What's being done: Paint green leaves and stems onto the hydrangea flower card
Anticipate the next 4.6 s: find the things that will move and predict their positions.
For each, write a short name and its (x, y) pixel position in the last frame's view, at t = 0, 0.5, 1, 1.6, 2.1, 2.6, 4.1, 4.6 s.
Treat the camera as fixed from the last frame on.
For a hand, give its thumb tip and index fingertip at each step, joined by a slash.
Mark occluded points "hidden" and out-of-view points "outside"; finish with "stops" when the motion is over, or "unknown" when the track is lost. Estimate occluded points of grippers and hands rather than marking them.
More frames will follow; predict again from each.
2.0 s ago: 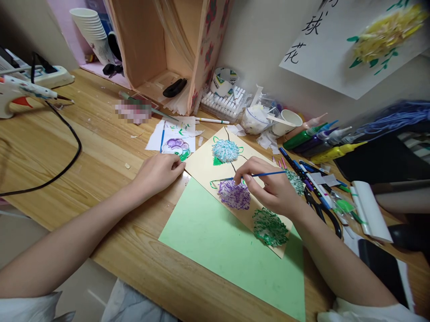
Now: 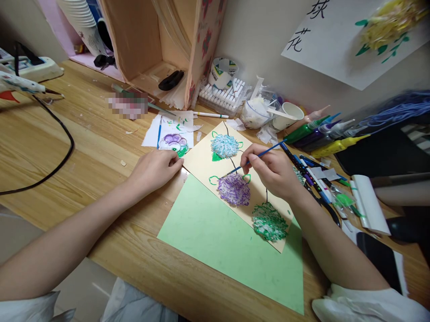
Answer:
thin blue paintbrush: (251, 160) (254, 164) (252, 166) (351, 145) (352, 175) (186, 130) (304, 165) (303, 165)
left hand: (183, 161)/(175, 170) (183, 161)/(174, 170) (182, 160)/(174, 170) (186, 161)/(175, 172) (195, 172)/(180, 185) (148, 135)/(145, 141) (197, 181)/(199, 180) (197, 182)/(199, 182)
right hand: (248, 155)/(244, 171) (249, 159)/(242, 175) (243, 163)/(239, 177) (337, 141)/(308, 141) (382, 176)/(330, 172) (186, 128)/(180, 137) (323, 148)/(295, 165) (323, 147)/(295, 164)

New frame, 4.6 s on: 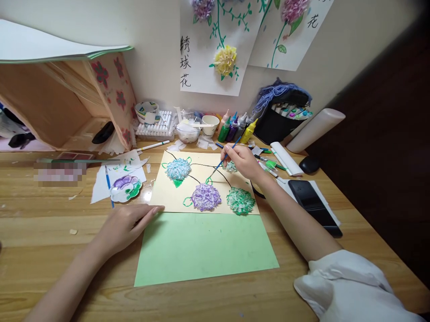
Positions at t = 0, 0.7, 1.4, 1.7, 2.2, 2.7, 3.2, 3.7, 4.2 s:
thin blue paintbrush: (222, 161) (222, 162) (222, 161) (222, 162) (221, 161) (220, 163) (222, 162) (222, 162) (187, 165)
right hand: (223, 146)/(220, 162) (223, 146)/(220, 162) (222, 148)/(221, 163) (221, 149)/(220, 164) (219, 153)/(219, 168) (219, 154)/(220, 170) (219, 154)/(221, 169) (219, 154)/(221, 169) (191, 162)/(183, 171)

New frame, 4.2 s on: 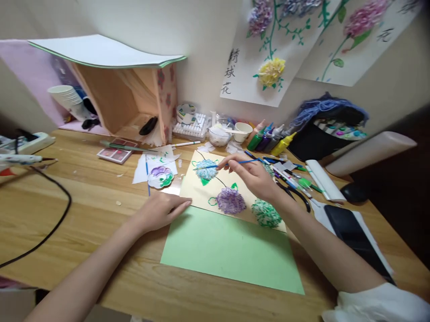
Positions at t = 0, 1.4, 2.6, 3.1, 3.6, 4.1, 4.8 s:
thin blue paintbrush: (225, 165) (271, 187) (267, 185) (265, 185) (263, 182) stops
right hand: (230, 162)/(219, 169) (270, 184)/(265, 190) (266, 183)/(261, 189) (265, 181)/(261, 189) (265, 177)/(259, 183) (267, 176)/(261, 183) (268, 176)/(262, 182)

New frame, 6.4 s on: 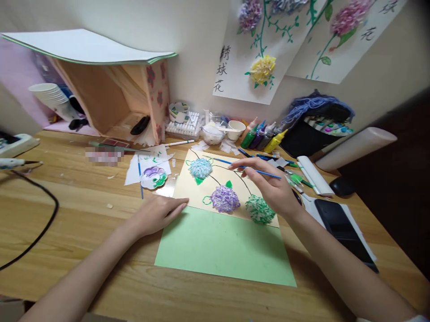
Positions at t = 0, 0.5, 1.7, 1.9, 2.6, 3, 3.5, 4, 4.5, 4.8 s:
thin blue paintbrush: (245, 168) (165, 173) (232, 152) stops
left hand: (184, 206)/(189, 201) (183, 213)/(180, 215) (180, 202)/(186, 194) stops
right hand: (245, 168)/(233, 166) (163, 173)/(158, 180) (234, 151)/(229, 154) stops

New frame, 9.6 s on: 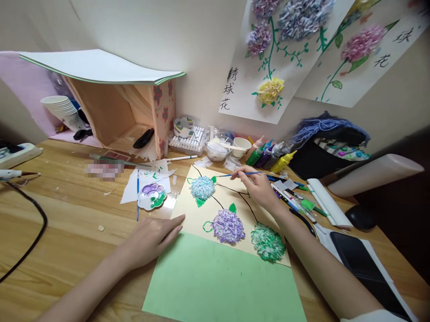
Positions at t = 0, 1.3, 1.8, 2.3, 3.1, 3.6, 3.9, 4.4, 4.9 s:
thin blue paintbrush: (239, 174) (171, 181) (216, 163) (206, 167) (203, 167) (203, 165) stops
left hand: (180, 227)/(186, 219) (165, 249)/(188, 256) unknown
right hand: (239, 172)/(233, 179) (173, 177)/(167, 185) (216, 160)/(212, 164) (204, 167)/(201, 171) (202, 166)/(200, 172) stops

